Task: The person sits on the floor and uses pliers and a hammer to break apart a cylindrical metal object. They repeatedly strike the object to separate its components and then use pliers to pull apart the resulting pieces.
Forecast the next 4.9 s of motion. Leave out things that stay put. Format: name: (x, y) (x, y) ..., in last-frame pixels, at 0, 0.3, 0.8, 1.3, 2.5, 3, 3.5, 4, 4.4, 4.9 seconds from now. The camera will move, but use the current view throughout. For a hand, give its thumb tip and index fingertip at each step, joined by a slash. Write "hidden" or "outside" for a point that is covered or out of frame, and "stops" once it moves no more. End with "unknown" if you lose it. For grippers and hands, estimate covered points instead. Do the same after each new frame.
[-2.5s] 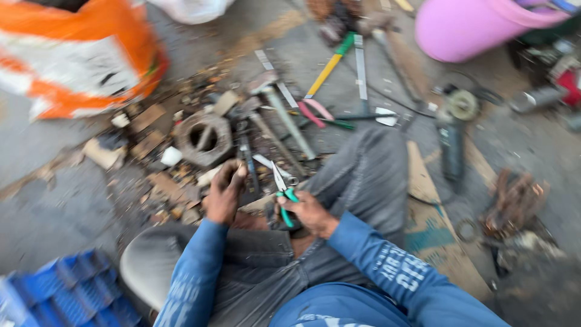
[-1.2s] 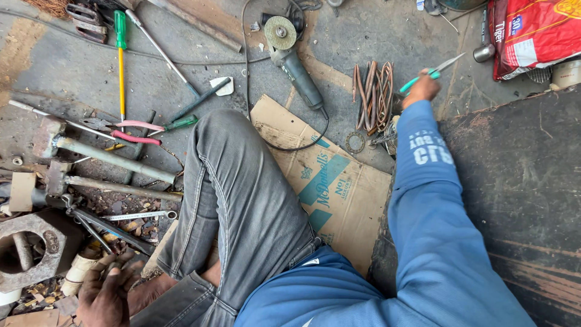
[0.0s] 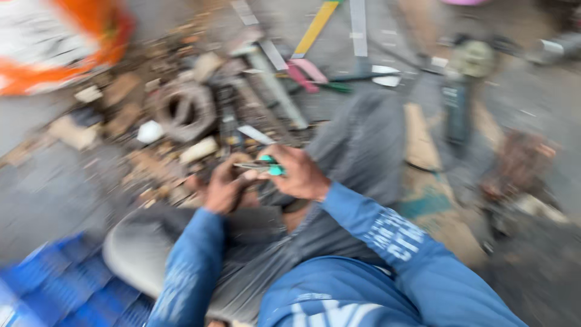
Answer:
teal-handled needle-nose pliers: (265, 165) (459, 101) (568, 173) (535, 81) (336, 36) (319, 47) (329, 62) stops
pink-handled combination pliers: (300, 73) (300, 73) (300, 73) (300, 73) (300, 73) (300, 73) (300, 73) (300, 73) (292, 61) (296, 68)
cream cylindrical pipe fitting: (200, 150) (200, 150) (200, 150) (200, 150) (200, 150) (200, 150) (200, 142) (203, 136) (189, 118) (163, 121)
left hand: (253, 174)/(252, 166) (232, 162)/(232, 158) (234, 159)/(235, 157) (233, 157)/(231, 154) (160, 124)/(156, 127) (162, 136)/(161, 135) (185, 147)/(181, 144) (203, 152)/(187, 142) (199, 137)/(195, 120) (138, 124)/(165, 108)
right hand: (260, 172)/(261, 156) (444, 103)/(460, 96) (548, 190)/(565, 193) (515, 84)/(517, 82) (319, 42)/(334, 40) (301, 57)/(314, 43) (257, 124)/(261, 113) (271, 92)/(279, 77) (286, 77)/(298, 59) (302, 62)/(289, 64)

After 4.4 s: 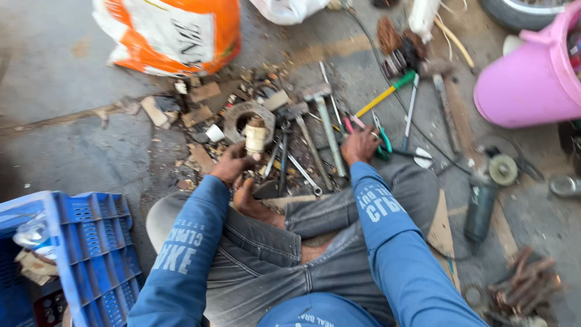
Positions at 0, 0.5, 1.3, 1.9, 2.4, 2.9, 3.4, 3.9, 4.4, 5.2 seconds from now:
pink-handled combination pliers: (352, 124) (361, 130) (274, 179) (277, 181) (269, 161) (228, 136) (231, 143) (234, 145) (245, 141) (248, 135)
hammer with pale metal pipe handle: (327, 127) (327, 127) (327, 127) (327, 127) (327, 127) (327, 127) (327, 127) (326, 126) (323, 125) (296, 123)
cream cylindrical pipe fitting: (256, 138) (241, 133) (240, 131) (246, 134) (256, 114) (224, 101) (248, 119) (253, 119) (264, 120) (265, 119)
left hand: (261, 156)/(261, 141) (226, 128)/(249, 124) (226, 128)/(246, 122) (244, 136)/(249, 122) (270, 160)/(269, 160) (235, 140)/(239, 151) (229, 155)/(224, 149) (232, 162)/(228, 161) (243, 159)/(229, 158) (239, 153)/(232, 148)
right hand: (346, 134)/(361, 124) (374, 128)/(361, 126) (277, 202)/(270, 199) (275, 196)/(267, 192) (257, 174)/(257, 167) (249, 189)/(262, 159) (333, 146)/(354, 133) (321, 145)/(334, 136) (313, 133)/(312, 136) (304, 150)/(310, 158)

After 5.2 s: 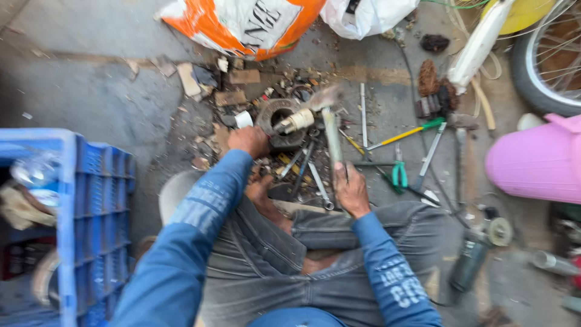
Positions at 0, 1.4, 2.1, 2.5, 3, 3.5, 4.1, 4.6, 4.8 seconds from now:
pink-handled combination pliers: (274, 131) (276, 134) (277, 131) (276, 133) (272, 135) (275, 126) (250, 113) (237, 118) (235, 124)
hammer with pale metal pipe handle: (331, 134) (335, 128) (409, 110) (330, 135) (389, 134) (337, 181) (331, 182) (332, 180) (332, 193)
cream cylindrical pipe fitting: (299, 121) (297, 120) (299, 119) (296, 121) (292, 126) (301, 117) (251, 82) (229, 107) (229, 107)
left hand: (265, 146)/(257, 139) (260, 139)/(257, 139) (263, 139)/(260, 140) (265, 140)/(260, 141) (258, 140)/(252, 136) (269, 130)/(276, 109) (256, 113)/(254, 89) (246, 111)/(245, 108) (242, 115)/(239, 112)
right hand: (336, 164)/(336, 173) (343, 157)/(336, 173) (408, 144)/(390, 147) (336, 148)/(335, 152) (394, 154)/(373, 162) (328, 185)/(330, 195) (320, 188)/(323, 194) (321, 185)/(324, 190) (334, 167)/(347, 164)

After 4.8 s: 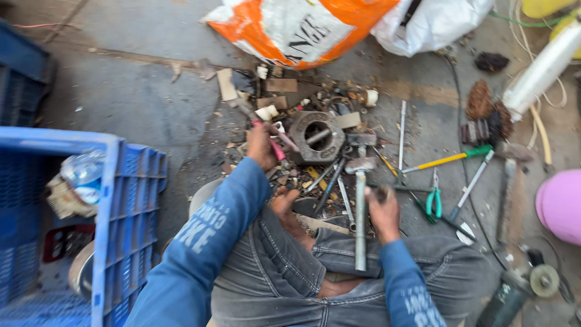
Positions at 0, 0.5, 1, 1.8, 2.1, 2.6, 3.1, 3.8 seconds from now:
pink-handled combination pliers: (269, 134) (265, 129) (280, 127) (318, 157) (332, 163) (332, 166) (318, 160) hidden
short cream fitting piece with metal insert: (370, 97) (366, 96) (379, 112) (388, 155) (378, 158) (360, 158) (343, 150) (317, 140)
left hand: (277, 127)/(274, 122) (273, 129)/(274, 121) (287, 131)/(291, 124) (306, 176)/(317, 145) (313, 175)/(328, 145) (317, 171)/(325, 149) (306, 179)/(308, 150) (308, 170)/(285, 141)
right hand: (365, 189)/(379, 186) (376, 107)/(373, 68) (382, 110)/(380, 95) (417, 156)/(385, 153) (401, 159)/(384, 152) (366, 162)/(371, 153) (356, 156)/(360, 151) (327, 164)/(334, 156)

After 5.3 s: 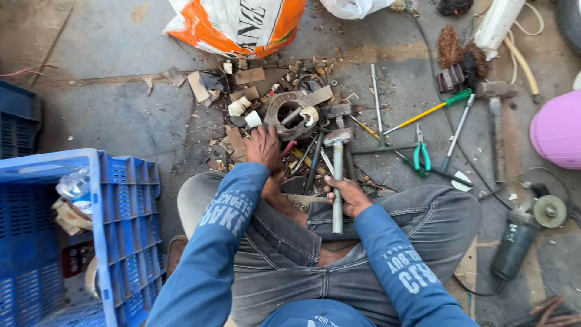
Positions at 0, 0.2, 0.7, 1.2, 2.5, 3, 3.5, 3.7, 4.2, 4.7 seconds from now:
hammer with pale metal pipe handle: (339, 173) (342, 169) (351, 111) (353, 101) (393, 87) (390, 80) (409, 72) (395, 97) (448, 73) (384, 89)
left hand: (275, 139)/(270, 125) (277, 157)/(268, 132) (280, 157)/(269, 135) (278, 158)/(265, 133) (281, 156)/(271, 124) (283, 157)/(270, 119) (281, 152)/(271, 123) (283, 157)/(272, 126) stops
right hand: (323, 175)/(325, 179) (326, 178)/(332, 180) (357, 132)/(350, 144) (363, 132)/(361, 130) (381, 131)/(373, 137) (383, 128)/(373, 136) (411, 119)/(391, 123) (365, 122)/(368, 123) (428, 127)/(405, 129) (394, 133)/(369, 137)

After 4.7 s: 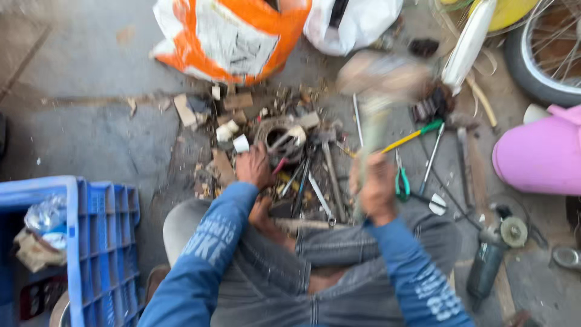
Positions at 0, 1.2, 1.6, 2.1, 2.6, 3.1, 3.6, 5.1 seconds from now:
hammer with pale metal pipe handle: (374, 125) (379, 133) (318, 149) (426, 120) (429, 112) (358, 140) (340, 143) (363, 135)
right hand: (381, 163)/(357, 165) (381, 159)/(366, 165) (324, 160)/(328, 165) (385, 145)/(374, 141) (428, 151)/(396, 153) (361, 147)/(352, 157) (335, 154)/(335, 164) (359, 154)/(349, 163)

